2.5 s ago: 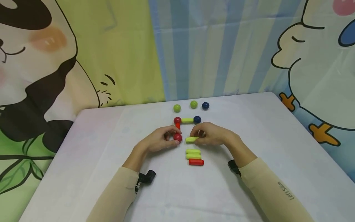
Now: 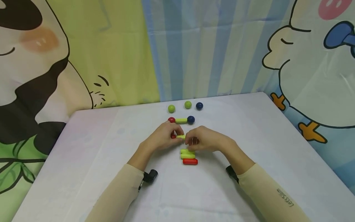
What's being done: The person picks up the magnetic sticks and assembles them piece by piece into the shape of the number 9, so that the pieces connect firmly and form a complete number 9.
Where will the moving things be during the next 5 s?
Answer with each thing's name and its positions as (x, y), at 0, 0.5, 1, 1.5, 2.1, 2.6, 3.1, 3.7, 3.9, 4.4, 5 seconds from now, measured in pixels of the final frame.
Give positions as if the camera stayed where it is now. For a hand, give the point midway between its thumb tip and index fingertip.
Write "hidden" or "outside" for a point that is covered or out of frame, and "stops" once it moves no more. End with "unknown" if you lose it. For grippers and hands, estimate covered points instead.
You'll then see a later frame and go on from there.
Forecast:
yellow magnetic stick: (187, 152) (187, 152) (190, 150) (192, 135) (194, 127) stops
right hand: (187, 149) (187, 153) (189, 152) (192, 138) (194, 130) (193, 130) (192, 130) (192, 129) (192, 129) (192, 128) (198, 107)

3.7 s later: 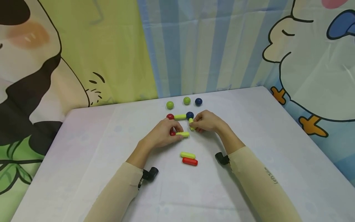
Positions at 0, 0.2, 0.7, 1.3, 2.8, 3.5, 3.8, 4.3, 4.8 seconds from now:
dark blue magnetic ball: (199, 102) (199, 102) (199, 102) (198, 102) (203, 111) (205, 116) (204, 118) (202, 124) (199, 128)
right hand: (191, 126) (191, 126) (191, 125) (197, 104) (199, 112) (202, 116) (201, 119) (200, 125) (197, 131)

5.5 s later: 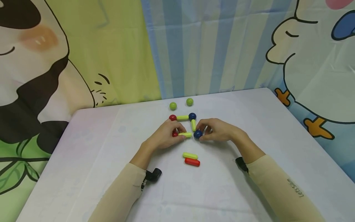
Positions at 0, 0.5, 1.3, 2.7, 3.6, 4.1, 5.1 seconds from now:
right hand: (197, 136) (196, 136) (196, 136) (193, 127) stops

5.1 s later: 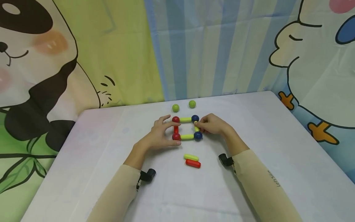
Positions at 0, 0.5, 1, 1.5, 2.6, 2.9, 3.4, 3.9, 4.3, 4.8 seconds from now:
right hand: (196, 128) (196, 125) (197, 122) (200, 120) (189, 140) (188, 147) (189, 153) (187, 159) (190, 158) (191, 159)

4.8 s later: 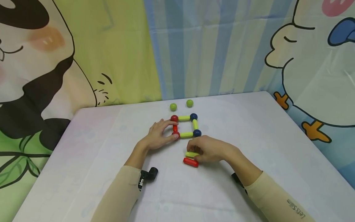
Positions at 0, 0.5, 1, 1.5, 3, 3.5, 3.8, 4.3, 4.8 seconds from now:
yellow magnetic stick: (192, 155) (194, 147) (195, 143) stops
right hand: (190, 158) (192, 150) (195, 145) (198, 144) (198, 142) (200, 124) (198, 113) (193, 100) (187, 101)

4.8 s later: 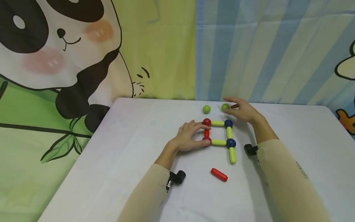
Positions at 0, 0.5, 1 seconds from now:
green magnetic ball: (225, 108) (230, 111) (239, 114)
right hand: (223, 105) (226, 111) (235, 114)

